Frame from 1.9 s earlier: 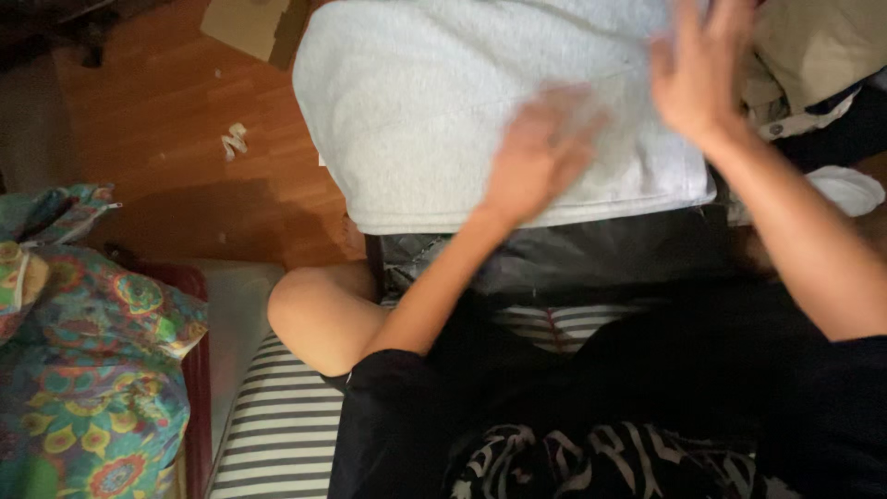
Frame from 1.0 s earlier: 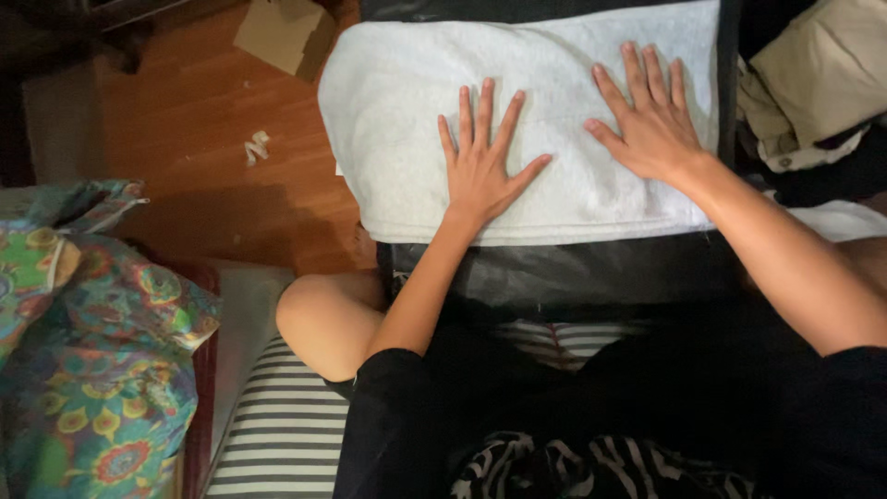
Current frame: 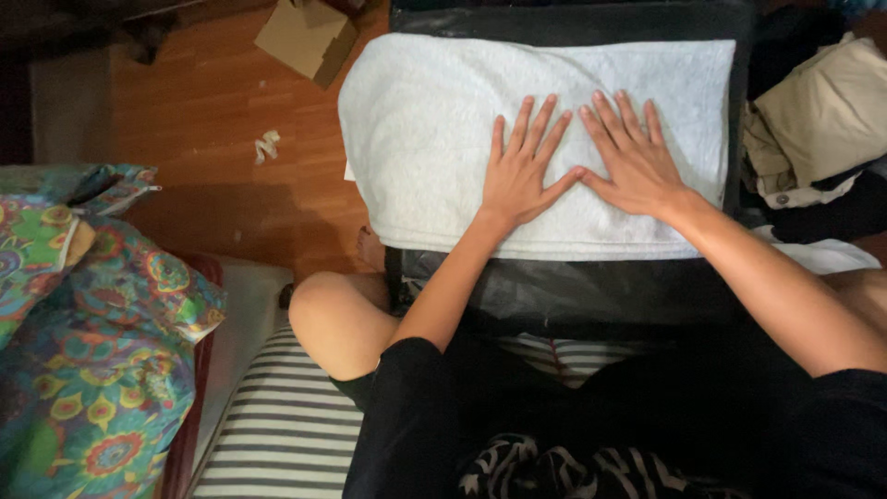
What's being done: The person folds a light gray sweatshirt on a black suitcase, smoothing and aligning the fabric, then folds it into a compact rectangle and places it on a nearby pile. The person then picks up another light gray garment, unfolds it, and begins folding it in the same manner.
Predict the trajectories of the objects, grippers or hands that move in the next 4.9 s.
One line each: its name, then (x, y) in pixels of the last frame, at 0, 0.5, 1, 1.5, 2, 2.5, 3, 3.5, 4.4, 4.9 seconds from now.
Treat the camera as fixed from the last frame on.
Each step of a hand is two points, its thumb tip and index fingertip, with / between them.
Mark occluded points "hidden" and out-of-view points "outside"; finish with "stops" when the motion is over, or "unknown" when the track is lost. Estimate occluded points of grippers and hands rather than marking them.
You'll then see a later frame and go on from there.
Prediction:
light gray sweatpants: (535, 148) (535, 148) (535, 148) (535, 148) (535, 148) (538, 145) (557, 141) (574, 139) (502, 135) (486, 131)
left hand: (585, 170)/(569, 107) (592, 173)/(571, 101) (591, 172)/(567, 103) (633, 223)/(624, 142) (647, 276)/(664, 190) (609, 215)/(592, 133) (606, 190)/(592, 122) (614, 176)/(593, 117) (532, 129)/(533, 106) (473, 145)/(447, 133)
right hand: (576, 173)/(585, 108) (580, 178)/(588, 106) (582, 171)/(597, 104) (632, 122)/(657, 67) (675, 107)/(708, 52) (676, 126)/(730, 86) (739, 109)/(760, 88) (723, 70)/(735, 52) (561, 141)/(531, 114) (594, 107)/(623, 86)

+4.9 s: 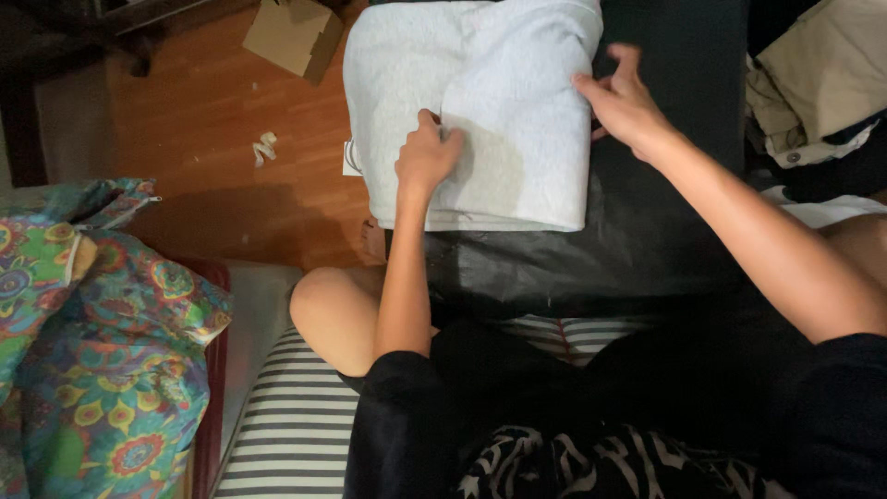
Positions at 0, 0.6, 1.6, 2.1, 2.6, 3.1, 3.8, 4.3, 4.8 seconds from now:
light gray sweatpants: (470, 115) (510, 116) (524, 118) (513, 117) stops
left hand: (458, 131)/(432, 121) (542, 135)/(497, 121) (626, 250)/(654, 227) (637, 175)/(635, 131) (612, 174)/(585, 91) (600, 168)/(567, 82) (630, 197)/(632, 134) (590, 141)/(574, 81) (540, 130)/(527, 78)
right hand: (579, 81)/(608, 57) (639, 78)/(644, 72) (695, 8)/(693, 5) (650, 24)/outside (595, 67)/(606, 11) (592, 91)/(604, 36) (610, 81)/(600, 42) (616, 82)/(633, 27) (644, 95)/(662, 81)

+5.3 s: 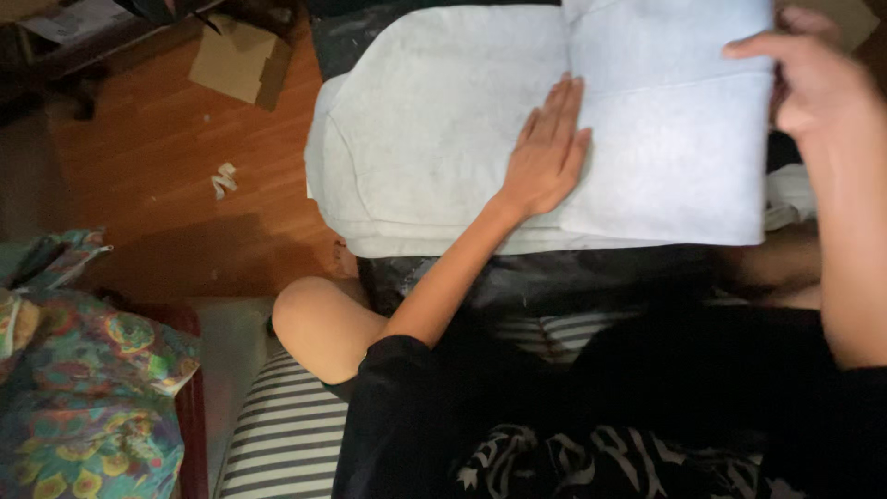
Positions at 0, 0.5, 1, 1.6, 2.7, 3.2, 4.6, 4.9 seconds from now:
light gray sweatpants: (543, 130) (476, 133) (439, 135) (437, 136) (444, 131) stops
left hand: (579, 133)/(569, 82) (525, 120)/(523, 81) (436, 136)/(426, 96) (500, 169)/(480, 134) (552, 218)/(552, 203) (564, 212)/(548, 200) (469, 87)/(460, 34) (467, 90)/(461, 42)
right hand: (720, 56)/(728, 31) (576, 44)/(586, 5) (523, 54)/(525, 17) (502, 96)/(493, 55) (559, 54)/(557, 46) outside/(565, 2) (483, 191)/(483, 129) (477, 215)/(462, 165)

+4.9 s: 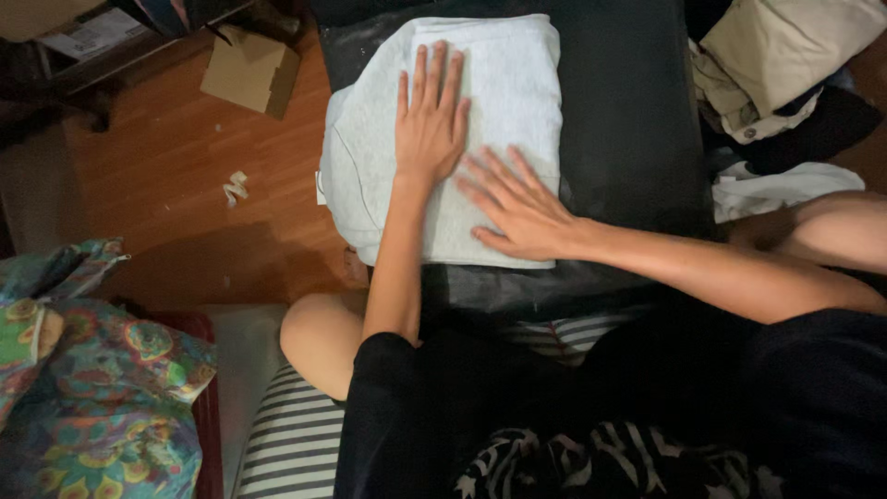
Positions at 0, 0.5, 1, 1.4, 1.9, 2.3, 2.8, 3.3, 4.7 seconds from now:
light gray sweatpants: (448, 144) (448, 144) (445, 146) (525, 141) (572, 154) (497, 154) (484, 147) (489, 138) (497, 138)
left hand: (464, 101)/(455, 52) (441, 118)/(422, 73) (444, 127)/(421, 85) (540, 129)/(533, 77) (571, 137)/(568, 95) (478, 102)/(513, 111) (492, 147)/(452, 95) (549, 202)/(534, 138) (602, 258)/(599, 223)
right hand: (477, 228)/(460, 178) (517, 143)/(562, 84) (535, 128)/(552, 115) (678, 68)/(688, 46) (656, 59)/(665, 13) (513, 98)/(509, 71) (495, 157)/(498, 92) (510, 95)/(499, 52) (573, 20)/(594, 19)

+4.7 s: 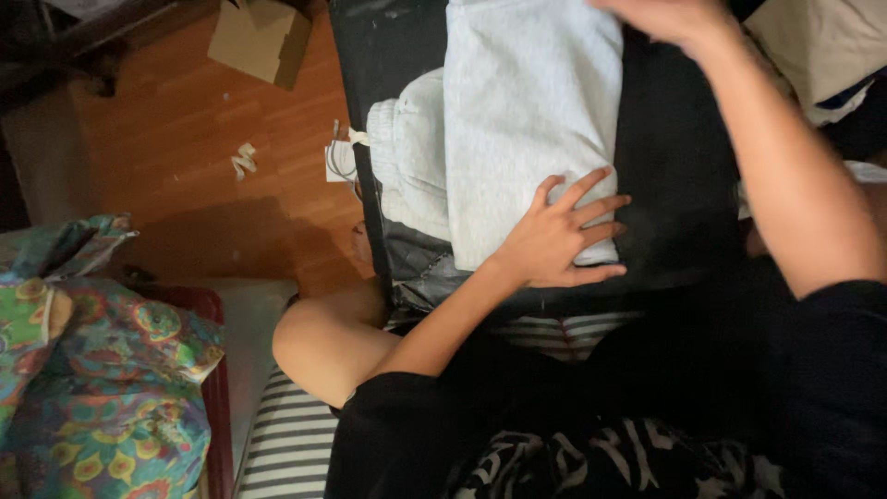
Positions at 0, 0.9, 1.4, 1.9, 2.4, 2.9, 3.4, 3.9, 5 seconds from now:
light gray sweatpants: (510, 136) (509, 135) (508, 134) (508, 134) (515, 134) (563, 134) (559, 133) (556, 127) (550, 119)
left hand: (616, 270)/(615, 232) (617, 237)/(626, 213) (591, 211)/(569, 138) (450, 128)/(390, 95) (435, 116)/(399, 125) (506, 120)/(455, 67) (572, 216)/(564, 107) (474, 168)/(488, 82) (541, 131)/(535, 80)
right hand: (597, 5)/(620, 3) outside (529, 74)/(531, 12) (506, 125)/(497, 63) (515, 122)/(505, 60) (565, 111)/(574, 45) (622, 70)/outside (650, 108)/(684, 91) (547, 141)/(550, 77)

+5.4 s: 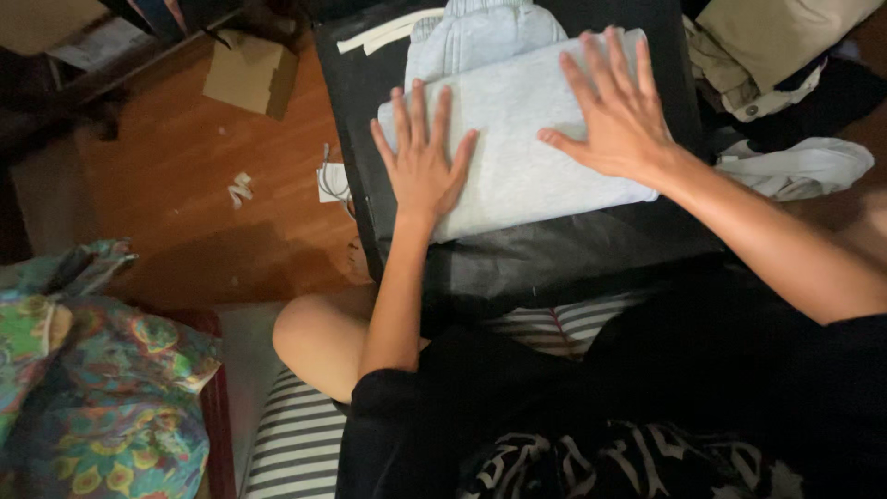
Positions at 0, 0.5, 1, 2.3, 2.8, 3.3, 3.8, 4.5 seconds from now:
light gray sweatpants: (516, 122) (516, 122) (516, 122) (517, 125) (516, 127) (518, 129) (533, 140) (529, 142)
left hand: (473, 132)/(444, 84) (465, 130)/(429, 80) (465, 132)/(428, 82) (429, 140)/(384, 142) (428, 141)/(409, 141) (405, 116)/(413, 115) (445, 64)/(416, 73) (441, 81)/(440, 49)
right hand: (539, 132)/(559, 49) (559, 121)/(576, 45) (554, 136)/(561, 62) (593, 119)/(629, 90) (591, 109)/(619, 91) (600, 92)/(601, 78) (557, 37)/(572, 2) (533, 62)/(530, 25)

